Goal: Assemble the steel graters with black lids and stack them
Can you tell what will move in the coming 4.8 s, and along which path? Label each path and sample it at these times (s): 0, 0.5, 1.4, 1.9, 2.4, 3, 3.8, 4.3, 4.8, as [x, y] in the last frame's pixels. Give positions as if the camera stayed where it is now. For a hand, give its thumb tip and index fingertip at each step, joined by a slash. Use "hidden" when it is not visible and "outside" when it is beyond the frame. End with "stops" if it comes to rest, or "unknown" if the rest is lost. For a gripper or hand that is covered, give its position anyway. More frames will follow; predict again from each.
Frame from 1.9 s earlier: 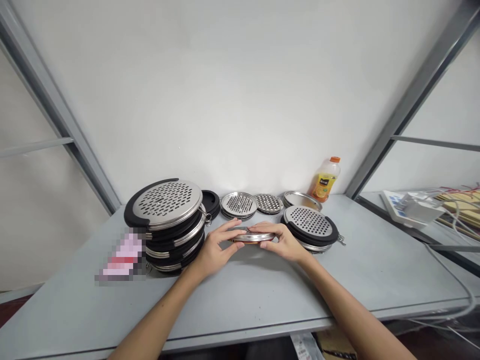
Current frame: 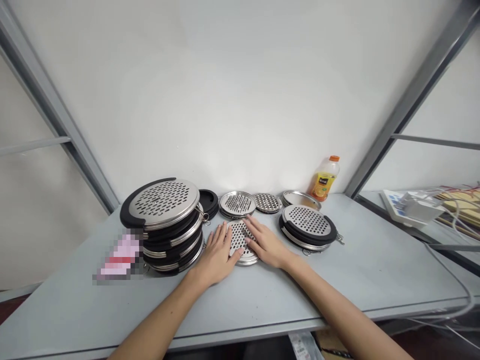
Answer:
round steel grater with red underside: [241, 242] [239, 243] [244, 240] [248, 234] [247, 232] [252, 234] [247, 228] [255, 217] [252, 225]
left hand: [241, 248]/[233, 227] [243, 251]/[232, 227] [252, 264]/[255, 244] [235, 239]/[241, 232] [236, 239]/[240, 228] [236, 233]/[232, 214] [227, 225]/[234, 221] [234, 231]/[234, 222] [232, 234]/[225, 213]
right hand: [247, 239]/[242, 220] [245, 242]/[240, 223] [253, 227]/[244, 228] [256, 238]/[251, 227] [254, 238]/[252, 215] [262, 225]/[256, 219] [271, 212]/[254, 217] [279, 208]/[263, 210] [263, 231]/[254, 222]

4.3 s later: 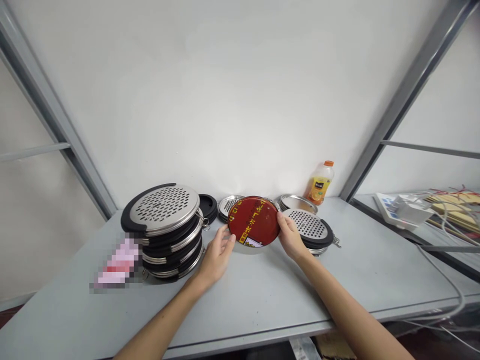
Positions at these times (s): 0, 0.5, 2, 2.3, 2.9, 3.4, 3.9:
round steel grater with red underside: [253, 222] [252, 230] [241, 246] [242, 247] stops
left hand: [234, 235]/[233, 227] [232, 239]/[224, 218] [234, 246]/[239, 241] [227, 250]/[238, 240] [245, 266]/[248, 245] [247, 266]/[248, 244] [245, 266]/[243, 242]
right hand: [277, 212]/[262, 214] [262, 236]/[253, 226] [244, 254]/[247, 260] [255, 235]/[252, 237] [214, 219]/[201, 213] [213, 216]/[205, 214] [228, 221]/[220, 210]

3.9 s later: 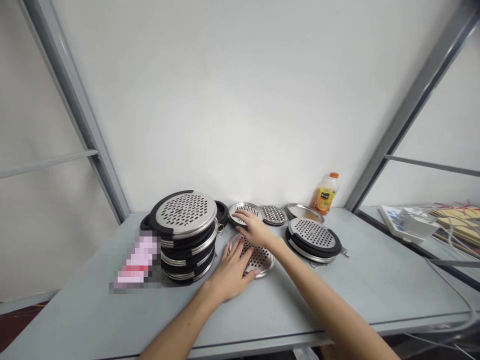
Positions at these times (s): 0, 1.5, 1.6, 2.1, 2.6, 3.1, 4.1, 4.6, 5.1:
round steel grater with red underside: [253, 256] [250, 255] [250, 254] [251, 256] [265, 245] [279, 234] [266, 252] [263, 253] [259, 252]
round black lid: [145, 223] hidden hidden [96, 192] [299, 310] [255, 260] [248, 257] stops
right hand: [239, 227]/[231, 216] [254, 239]/[250, 241] [252, 242]/[248, 243] [254, 292]/[245, 250] unknown

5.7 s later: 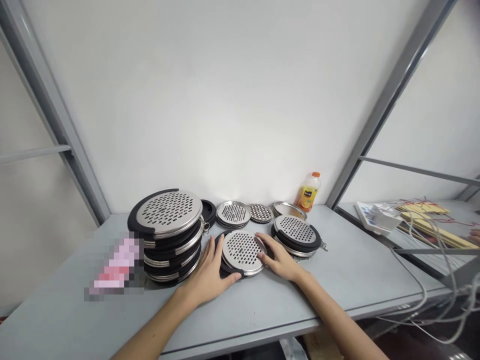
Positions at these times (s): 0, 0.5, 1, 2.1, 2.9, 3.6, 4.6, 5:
right hand: [259, 256]/[255, 236] [256, 273]/[254, 235] [260, 272]/[255, 236] [256, 273]/[253, 236] [257, 254]/[252, 235] [257, 254]/[253, 233] [264, 246]/[257, 238] [263, 242]/[260, 231]

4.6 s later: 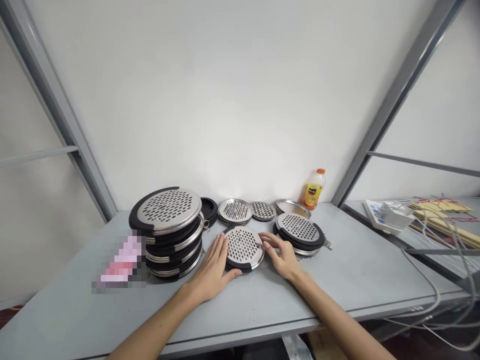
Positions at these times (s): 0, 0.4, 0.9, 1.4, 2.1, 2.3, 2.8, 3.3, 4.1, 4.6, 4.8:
round steel grater with red underside: [244, 247] [243, 248] [244, 249] [246, 251] [247, 252] [248, 252] [241, 248] [249, 246] [247, 249] [241, 254] [239, 255]
round black lid: [237, 254] [237, 255] [237, 255] [239, 256] [240, 259] [240, 259] [234, 256] [241, 248] [246, 246] [239, 251] [237, 252]
left hand: [238, 269]/[229, 237] [241, 272]/[229, 236] [241, 271]/[230, 235] [242, 273]/[232, 237] [247, 278]/[237, 236] [246, 278]/[236, 236] [241, 276]/[232, 237] [237, 255]/[238, 243] [243, 283]/[232, 232] [243, 275]/[234, 237] [244, 282]/[236, 240]
right hand: [264, 243]/[258, 234] [264, 239]/[261, 228] [259, 242]/[257, 226] [260, 240]/[258, 225] [256, 241]/[254, 230] [260, 241]/[257, 236] [263, 241]/[258, 239] [258, 254]/[258, 232] [260, 240]/[257, 230] [256, 248]/[254, 230] [253, 253]/[247, 236]

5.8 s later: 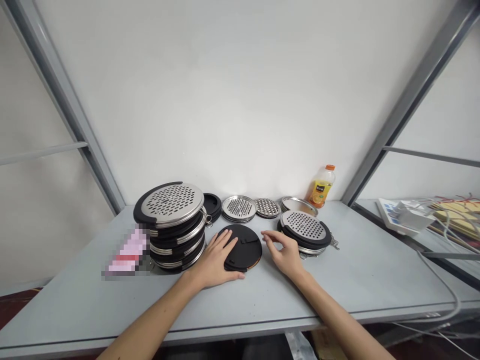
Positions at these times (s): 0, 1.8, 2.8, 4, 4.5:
small metal clip: hidden [327, 222] [249, 217] [254, 213] [250, 216]
right hand: [267, 238]/[261, 235] [335, 223]/[337, 223] [250, 219]/[250, 211] [257, 211]/[255, 210] [252, 215]/[252, 214]

